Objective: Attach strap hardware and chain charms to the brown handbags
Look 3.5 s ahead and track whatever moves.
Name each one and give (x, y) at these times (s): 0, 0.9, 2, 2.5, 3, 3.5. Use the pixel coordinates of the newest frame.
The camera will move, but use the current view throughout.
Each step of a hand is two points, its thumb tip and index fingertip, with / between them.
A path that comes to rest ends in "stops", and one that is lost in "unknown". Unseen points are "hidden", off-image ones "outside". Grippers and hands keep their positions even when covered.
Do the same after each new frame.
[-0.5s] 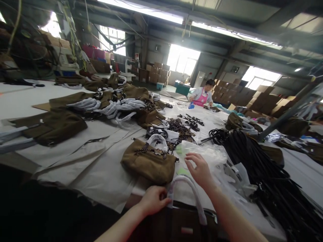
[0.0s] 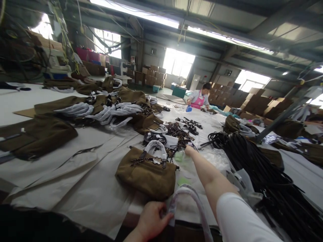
brown handbag with white-wrapped handles: (187, 230) outside outside outside outside outside
left hand: (171, 213)/(165, 218) outside/(187, 226) outside outside outside (220, 238)/(212, 230)
right hand: (182, 147)/(185, 145) (205, 213)/(193, 218) outside/(186, 223) outside outside outside

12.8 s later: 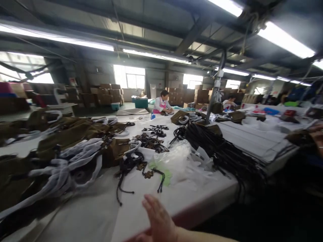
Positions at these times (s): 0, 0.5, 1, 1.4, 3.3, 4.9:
brown handbag with white-wrapped handles: hidden (118, 241) (158, 208) outside outside outside
right hand: (139, 239)/(140, 209) outside/(137, 235) (185, 209)/(180, 208) (181, 216)/(178, 216) outside outside

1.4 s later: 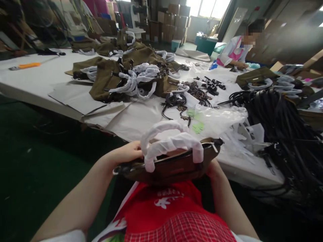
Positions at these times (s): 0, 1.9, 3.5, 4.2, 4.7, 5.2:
brown handbag with white-wrapped handles: (169, 165) (152, 179) (151, 168) (160, 151) (160, 160) (155, 174)
left hand: (150, 154)/(155, 152) (150, 157)/(151, 157) (148, 155)/(151, 153) (147, 146)/(147, 147) (146, 155)/(145, 157) (142, 159)/(144, 160)
right hand: (200, 155)/(197, 154) (150, 176)/(148, 182) (152, 165)/(149, 162) (146, 160)/(150, 161) unknown

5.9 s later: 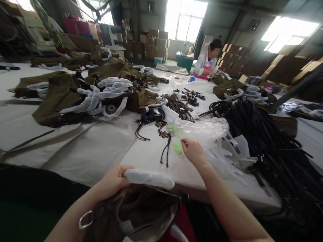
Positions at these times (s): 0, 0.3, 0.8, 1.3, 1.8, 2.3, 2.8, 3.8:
brown handbag with white-wrapped handles: (136, 212) (137, 208) (113, 235) outside (117, 233) (115, 239) outside outside
small green tag: (177, 147) (178, 146) (176, 148) (167, 158) (161, 183) hidden hidden hidden
left hand: (136, 185)/(135, 184) (135, 186)/(135, 187) (115, 202)/(115, 201) (111, 212)/(113, 208) (114, 203)/(114, 199) (112, 209)/(116, 205) (119, 228)/(124, 213) (111, 230)/(119, 214)
right hand: (183, 144)/(181, 145) (184, 146)/(183, 145) (178, 148)/(176, 147) (170, 162)/(168, 162) (169, 183)/(161, 178) (120, 222)/(121, 222) (134, 207)/(131, 217) unknown

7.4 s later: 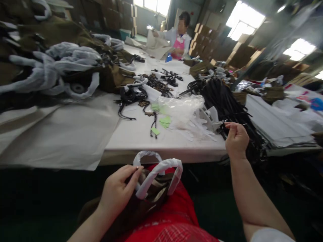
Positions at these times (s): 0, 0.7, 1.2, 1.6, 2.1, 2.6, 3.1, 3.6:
brown handbag with white-wrapped handles: (141, 202) (121, 212) (114, 218) (112, 220) (116, 218) (117, 218) (116, 214) (125, 194)
small dark metal tool: (227, 125) (143, 180) (139, 184) (139, 184) (144, 182) (140, 182) hidden hidden
left hand: (141, 171)/(144, 173) (135, 175)/(139, 182) (131, 176)/(136, 182) (131, 176)/(136, 181) (130, 177)/(136, 182) (131, 177)/(137, 180) (123, 181)/(127, 182) (120, 173)/(124, 176)
right hand: (230, 126)/(224, 126) (149, 180)/(159, 189) (147, 183)/(160, 190) (147, 186)/(158, 193) (146, 178)/(157, 185) (141, 181)/(152, 189) (128, 181)/(136, 193) (129, 182)/(118, 180)

